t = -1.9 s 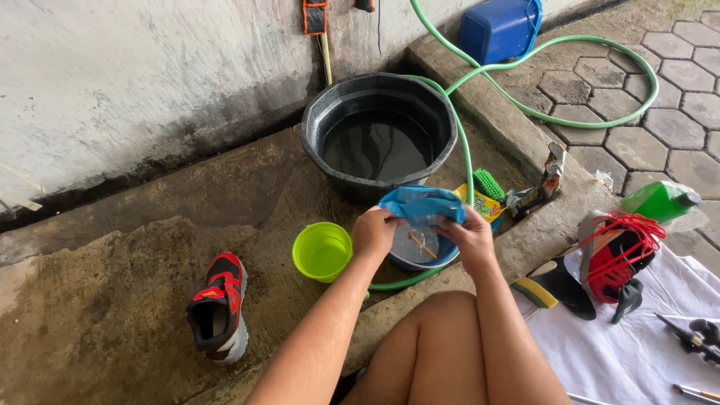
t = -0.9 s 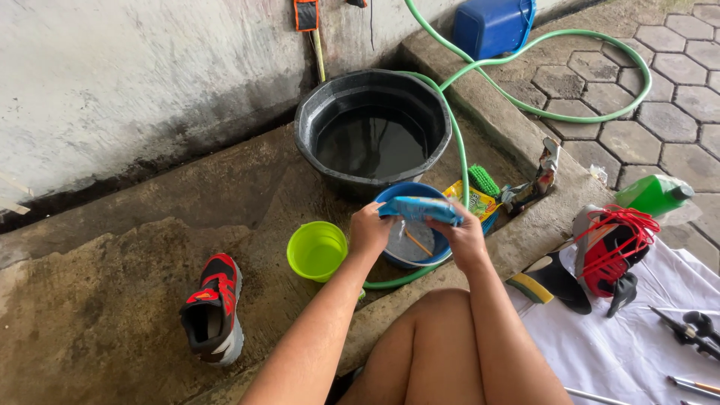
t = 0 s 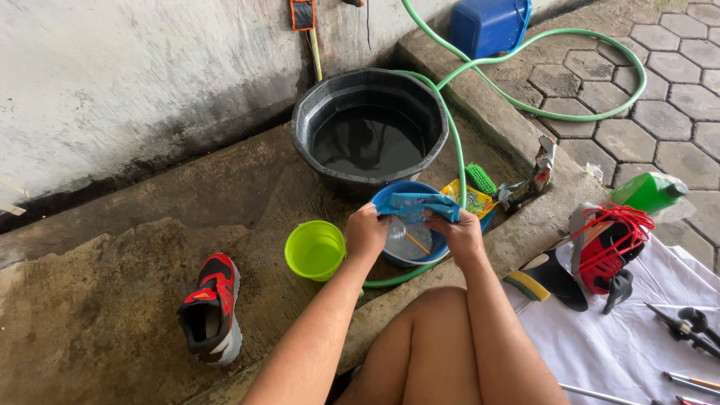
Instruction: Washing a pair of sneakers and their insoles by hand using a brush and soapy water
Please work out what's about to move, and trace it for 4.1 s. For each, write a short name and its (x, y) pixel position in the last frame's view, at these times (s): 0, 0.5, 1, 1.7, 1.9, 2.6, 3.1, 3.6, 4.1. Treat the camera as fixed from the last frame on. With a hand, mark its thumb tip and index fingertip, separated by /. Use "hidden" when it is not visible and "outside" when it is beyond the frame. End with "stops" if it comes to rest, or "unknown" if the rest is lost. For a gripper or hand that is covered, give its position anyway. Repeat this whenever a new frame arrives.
blue detergent packet: (417, 206) (464, 197) (516, 231) (522, 232) stops
small blue bucket: (411, 230) (411, 230) (411, 230) (394, 234) (394, 236) (402, 245) stops
orange toothbrush: (416, 242) (416, 242) (416, 242) (399, 250) (394, 252) (397, 251) (403, 262) (403, 243) (407, 251)
left hand: (397, 217)/(382, 221) (373, 242)/(380, 232) (389, 263)/(384, 255) (385, 262)/(368, 254) (382, 262)/(365, 254) (381, 272)/(366, 257) (379, 266)/(362, 252) stops
right hand: (428, 215)/(431, 209) (471, 214)/(472, 220) (538, 220)/(558, 228) (420, 248)/(419, 245) (406, 258)/(414, 261) (406, 246)/(415, 252) (412, 254)/(422, 259) (410, 242)/(416, 249) (413, 249)/(425, 255)

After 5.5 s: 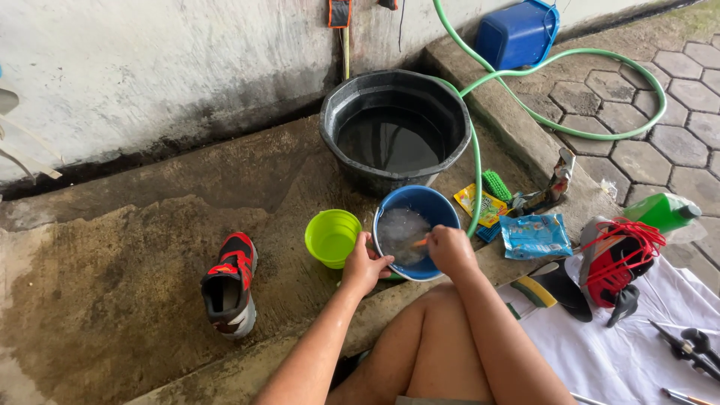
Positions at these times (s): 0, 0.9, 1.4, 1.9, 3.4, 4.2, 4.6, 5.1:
small blue bucket: (416, 232) (417, 232) (415, 231) (419, 234) (399, 233) stops
orange toothbrush: (422, 242) (415, 228) (410, 254) hidden (411, 253) stops
white and green scrub brush: (346, 286) (346, 286) (346, 286) (346, 286) (346, 286) (349, 287) (267, 306) (237, 286)
left hand: (391, 256)/(375, 241) (390, 258)/(374, 241) (391, 257)/(375, 241) (391, 259)/(375, 241) (241, 314)/(236, 300) (237, 317)/(229, 298) (247, 304)/(245, 295) (242, 304)/(242, 294)
right hand: (428, 236)/(435, 242) (422, 236)/(422, 238) (421, 250)/(427, 254) (430, 246)/(441, 254) (417, 248)/(425, 250) (359, 291)/(345, 279) (258, 315)/(272, 278) (235, 294)/(234, 267)

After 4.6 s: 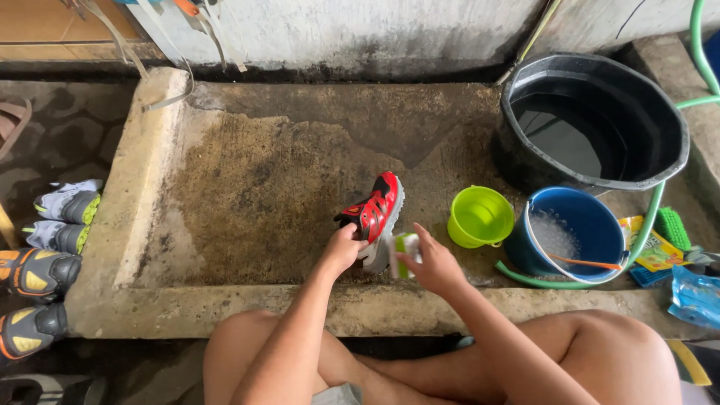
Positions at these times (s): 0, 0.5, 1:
white and green scrub brush: (405, 254) (386, 225) (394, 203)
right hand: (396, 259)/(414, 230) (381, 231)/(389, 207) (392, 216)/(396, 188)

